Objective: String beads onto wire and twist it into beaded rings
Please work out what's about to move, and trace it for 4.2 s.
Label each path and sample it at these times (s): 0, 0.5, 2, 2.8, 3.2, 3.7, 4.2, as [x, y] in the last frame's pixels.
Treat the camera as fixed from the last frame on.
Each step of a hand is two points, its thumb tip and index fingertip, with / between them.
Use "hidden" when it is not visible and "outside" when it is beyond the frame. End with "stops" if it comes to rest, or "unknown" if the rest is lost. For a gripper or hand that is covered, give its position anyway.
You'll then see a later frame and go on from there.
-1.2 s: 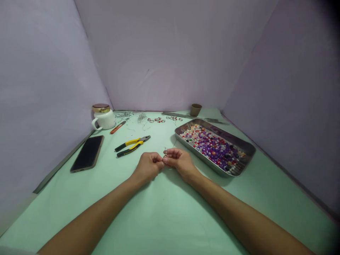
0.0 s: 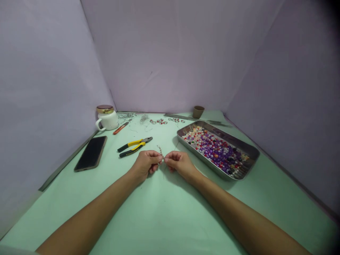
thin wire strung with beads: [161, 154] [161, 154] [164, 162] [162, 159] [164, 157] stops

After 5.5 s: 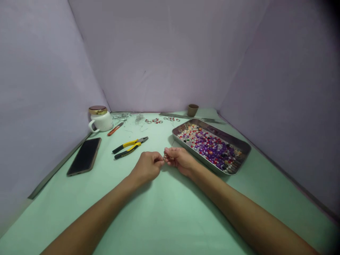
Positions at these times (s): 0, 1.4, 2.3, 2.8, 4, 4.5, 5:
thin wire strung with beads: [165, 157] [165, 157] [161, 155] [162, 154] [159, 156] [153, 148] [156, 147]
left hand: [163, 163]/[163, 167] [161, 162]/[162, 167] [161, 160]/[161, 160] [161, 159]/[163, 162] [161, 158]/[158, 159] [156, 150]/[153, 155] [159, 152]/[155, 157]
right hand: [163, 149]/[167, 154] [164, 147]/[165, 152] [162, 156]/[163, 157] [162, 155]/[163, 156] [159, 158]/[161, 162] [199, 131]/[198, 129] [218, 147]/[205, 139]

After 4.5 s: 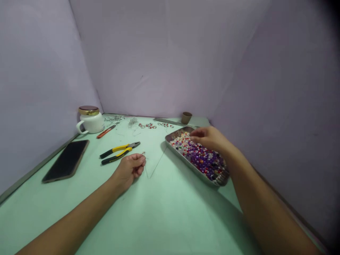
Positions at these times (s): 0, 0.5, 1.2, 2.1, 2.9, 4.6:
right hand: [191, 140]/[190, 138] [208, 156]/[197, 148] [213, 161]/[208, 157] [211, 158]/[208, 156] [203, 159]/[195, 156] [201, 152]/[198, 153]

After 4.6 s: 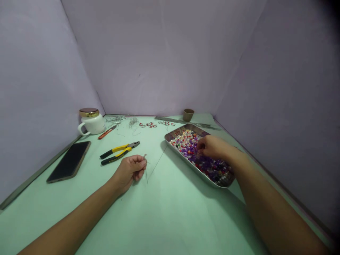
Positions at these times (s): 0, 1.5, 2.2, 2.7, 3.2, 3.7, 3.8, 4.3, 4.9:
thin wire strung with beads: [145, 157] [135, 154] [135, 154] [137, 155] [148, 170] [150, 178] [151, 178] [148, 191] [149, 181]
red bead: hidden [149, 178] [149, 178] [149, 179] [153, 185] [154, 193] [153, 195] [122, 210] [147, 176]
left hand: [148, 161]/[143, 166] [140, 158]/[139, 162] [140, 159]/[138, 161] [142, 161]/[140, 164] [149, 169]/[146, 172] [151, 175]/[148, 175] [152, 175]/[148, 176] [144, 194]/[143, 194] [146, 164]/[147, 176]
right hand: [202, 151]/[200, 152] [150, 178]/[150, 172] [149, 178]/[150, 173] [149, 179]/[150, 175] [156, 175]/[154, 168] [157, 181]/[149, 182] [155, 180]/[150, 178] [150, 189]/[149, 187] [149, 182]/[151, 185]

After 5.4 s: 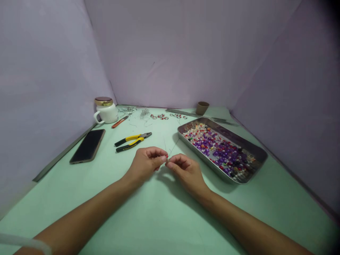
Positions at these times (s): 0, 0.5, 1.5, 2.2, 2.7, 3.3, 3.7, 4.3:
thin wire strung with beads: [167, 161] [168, 162] [164, 162] [166, 162] [164, 167] [161, 157] [163, 158] [165, 163]
left hand: [168, 158]/[167, 157] [167, 159]/[167, 160] [164, 156]/[162, 159] [164, 156]/[161, 159] [166, 159]/[164, 162] [157, 152]/[157, 150] [160, 154]/[159, 152] [168, 158]/[166, 159]
right hand: [168, 164]/[169, 164] [168, 163]/[166, 160] [171, 164]/[165, 156] [168, 164]/[166, 156] [166, 169]/[165, 155] [169, 161]/[166, 159] [170, 160]/[168, 160] [164, 167]/[166, 165]

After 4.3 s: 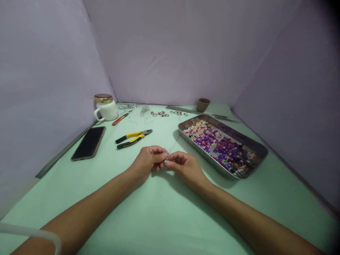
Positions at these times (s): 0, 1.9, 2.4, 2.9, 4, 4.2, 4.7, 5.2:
thin wire strung with beads: [166, 159] hidden hidden hidden [172, 154] stops
left hand: [169, 155]/[167, 156] [191, 135]/[193, 138] [193, 136]/[194, 136] [198, 130]/[198, 132] [160, 135]/[159, 136] [160, 136]/[160, 137] stops

